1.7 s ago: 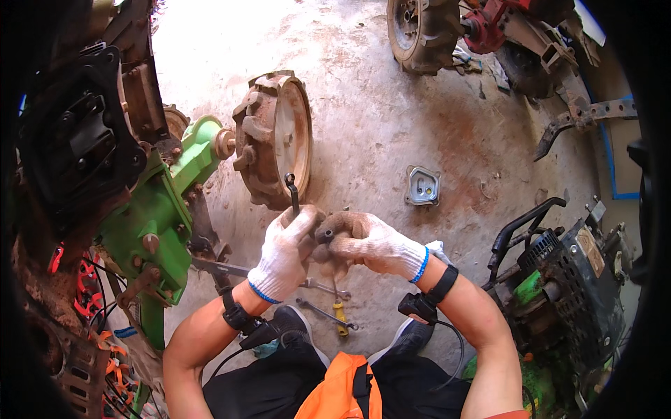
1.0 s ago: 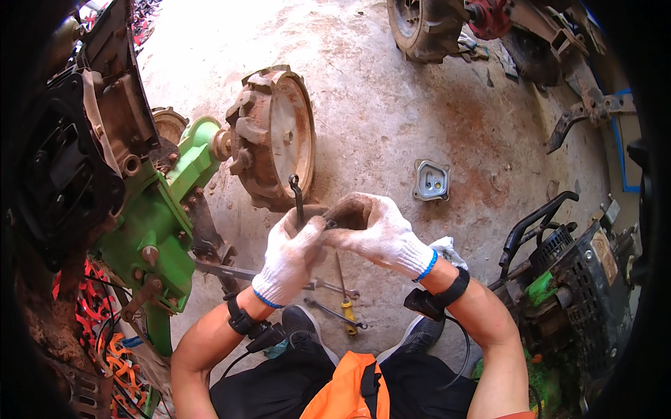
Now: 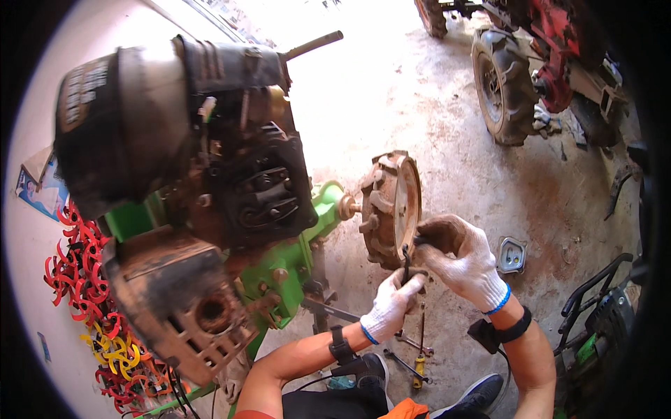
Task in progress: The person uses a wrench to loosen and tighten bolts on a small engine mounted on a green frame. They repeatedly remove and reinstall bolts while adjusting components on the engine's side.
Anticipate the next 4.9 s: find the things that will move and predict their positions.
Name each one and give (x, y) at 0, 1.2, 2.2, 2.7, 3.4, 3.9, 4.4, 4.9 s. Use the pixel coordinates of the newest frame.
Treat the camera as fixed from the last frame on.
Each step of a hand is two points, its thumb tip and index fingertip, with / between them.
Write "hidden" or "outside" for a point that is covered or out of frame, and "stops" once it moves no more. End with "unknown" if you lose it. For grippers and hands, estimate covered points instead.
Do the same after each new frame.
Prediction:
small dark metal nut: (419, 240) (288, 207) (300, 214) (285, 212) (295, 214) (285, 212) (287, 210) (295, 210)
left hand: (421, 274)/(422, 272) (424, 291)/(425, 287) (427, 294)/(429, 287) (427, 293)/(429, 285) (426, 296)/(430, 291) stops
right hand: (420, 248)/(418, 228) (307, 222)/(300, 194) (309, 227)/(306, 203) (292, 230)/(301, 210) (298, 233)/(315, 220) (293, 235)/(293, 200) (295, 233)/(300, 205) (294, 236)/(311, 218)

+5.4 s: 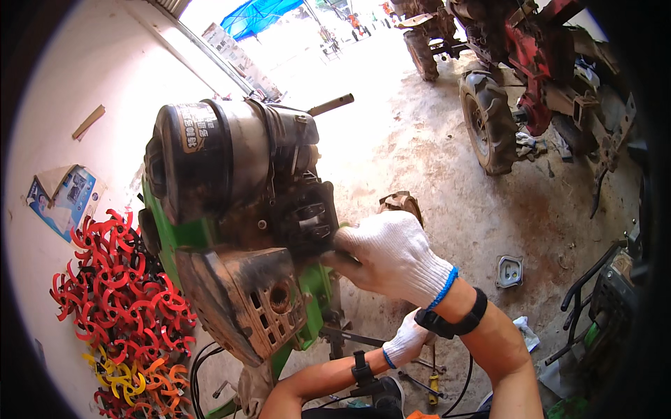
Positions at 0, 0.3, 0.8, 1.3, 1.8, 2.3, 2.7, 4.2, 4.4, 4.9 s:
small black ring wrench: hidden hidden hidden hidden hidden hidden (423, 286) (469, 324) (468, 335) (495, 296)
large dark ring wrench: (423, 385) (423, 385) (423, 385) (423, 385) (423, 385) (423, 385) (423, 385) (423, 385) (427, 388) (462, 328)
left hand: (438, 312)/(438, 312) (437, 311)/(436, 313) (436, 313)/(436, 315) (436, 314)/(436, 317) (437, 309)/(436, 313) (441, 318)/(444, 316) (430, 294)/(442, 294) (417, 381)/(419, 376) (417, 387)/(415, 384) (463, 337)/(458, 339)
right hand: (332, 258)/(333, 238) (331, 258)/(335, 234) (325, 254)/(322, 228) (331, 249)/(325, 224) (326, 247)/(325, 225) (324, 244)/(315, 225) (422, 227)/(429, 201) (460, 305)/(467, 311) (460, 317)/(466, 321) (473, 271)/(467, 279)

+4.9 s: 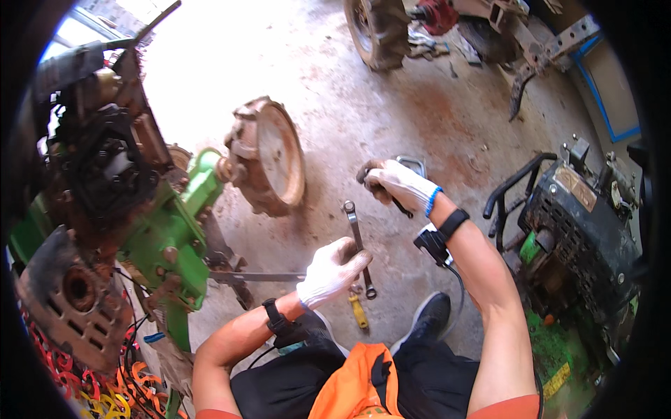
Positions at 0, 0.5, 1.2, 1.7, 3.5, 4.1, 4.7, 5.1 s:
small black ring wrench: (396, 203) (379, 179) hidden hidden hidden hidden (264, 163) (301, 173)
large dark ring wrench: (360, 249) (339, 201) (282, 186) (173, 183) (175, 152) (167, 114) (196, 179) (171, 192)
left hand: (367, 256)/(363, 257) (318, 207)/(336, 206) (257, 171)/(263, 157) (205, 177)/(214, 156) (234, 200)/(238, 185) (217, 183)/(221, 162) (230, 200)/(206, 159) (187, 187)/(200, 158)
right hand: (363, 178)/(358, 187) (339, 127)/(332, 134) (327, 182)/(320, 184) (241, 172)/(234, 173) (228, 124)/(232, 115) (220, 48)/(222, 49) (222, 94)/(222, 96) (243, 146)/(239, 140)

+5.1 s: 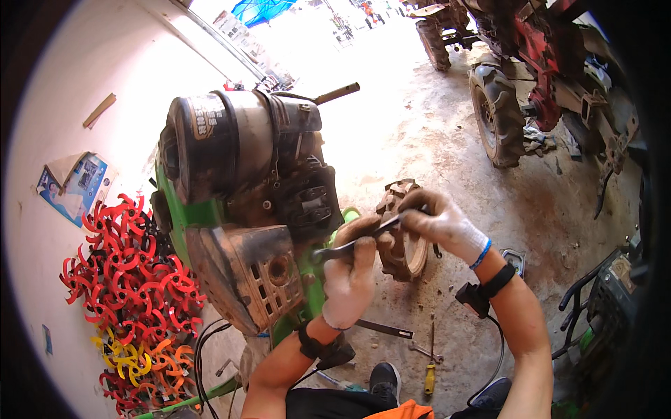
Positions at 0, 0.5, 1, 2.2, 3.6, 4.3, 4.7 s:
small black ring wrench: (436, 248) hidden hidden hidden (371, 126) (358, 108) hidden
large dark ring wrench: (366, 236) (360, 178) (338, 154) (344, 255) (360, 174) (349, 160) (352, 221)
left hand: (364, 236)/(373, 218) (344, 189)/(366, 182) (318, 180)/(356, 163) (369, 272)/(375, 261) (414, 283)/(417, 269) (423, 283)/(428, 270) (417, 276)/(421, 270)
right hand: (401, 218)/(397, 213) (382, 140)/(384, 135) (340, 115)/(353, 104) (375, 256)/(375, 249) (336, 216)/(342, 198) (338, 209)/(337, 194) (334, 231)/(351, 221)

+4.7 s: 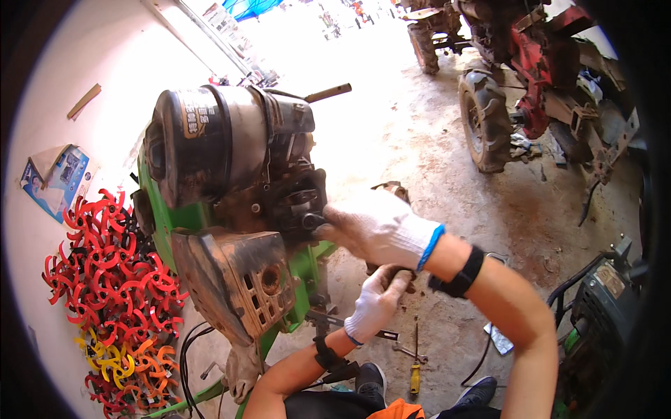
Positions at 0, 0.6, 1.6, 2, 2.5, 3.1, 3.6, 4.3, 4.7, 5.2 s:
small black ring wrench: hidden hidden (390, 131) (410, 206) (418, 252) (421, 279) (429, 297) (447, 341) stops
large dark ring wrench: (341, 224) (352, 212) (345, 183) (349, 203) (336, 250) (364, 260) (346, 246) (346, 252) (351, 250) (356, 248)
left hand: (403, 279)/(406, 273) (408, 260)/(409, 249) (365, 279)/(373, 268) (349, 268)/(354, 256) (346, 270)/(335, 244) (360, 290)/(367, 276) (350, 282)/(364, 279) (349, 279)/(368, 276) (358, 283)/(373, 285) (360, 276)/(375, 278)
right hand: (322, 234)/(339, 225) (342, 217)/(342, 203) (330, 213)/(326, 205) (329, 224)/(323, 212) (320, 246)/(315, 232) (432, 269)/(432, 270) (443, 300)/(437, 294) (511, 201)/(512, 195) (547, 257)/(549, 257) (502, 252)/(508, 247)

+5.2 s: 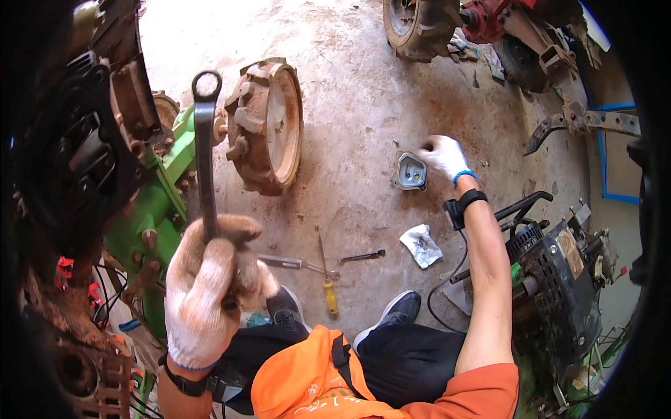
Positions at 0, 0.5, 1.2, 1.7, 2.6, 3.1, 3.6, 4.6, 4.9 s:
large dark ring wrench: (207, 183) (204, 186) (201, 87) (193, 102) (143, 62) (166, 174) (181, 274) (181, 87) (168, 92)
small dark metal nut: (94, 177) (94, 177) (94, 177) (99, 180) (94, 188) (110, 173) (113, 163) (104, 172) (99, 179)
left hand: (220, 235)/(248, 226) (215, 228)/(244, 217) (243, 183)/(238, 157) (253, 190)/(247, 171) (257, 198)/(254, 174) (250, 197)/(251, 188) (217, 209)/(209, 187) (241, 197)/(244, 188) (240, 200)/(243, 191)
right hand: (420, 153)/(426, 148) (319, 201)/(318, 191) (210, 73)/(220, 93) (133, 145)/(175, 126) (102, 144)/(108, 103) (143, 193)/(160, 168) (124, 277)/(108, 245) (130, 150)/(145, 129) (128, 164)/(133, 141)

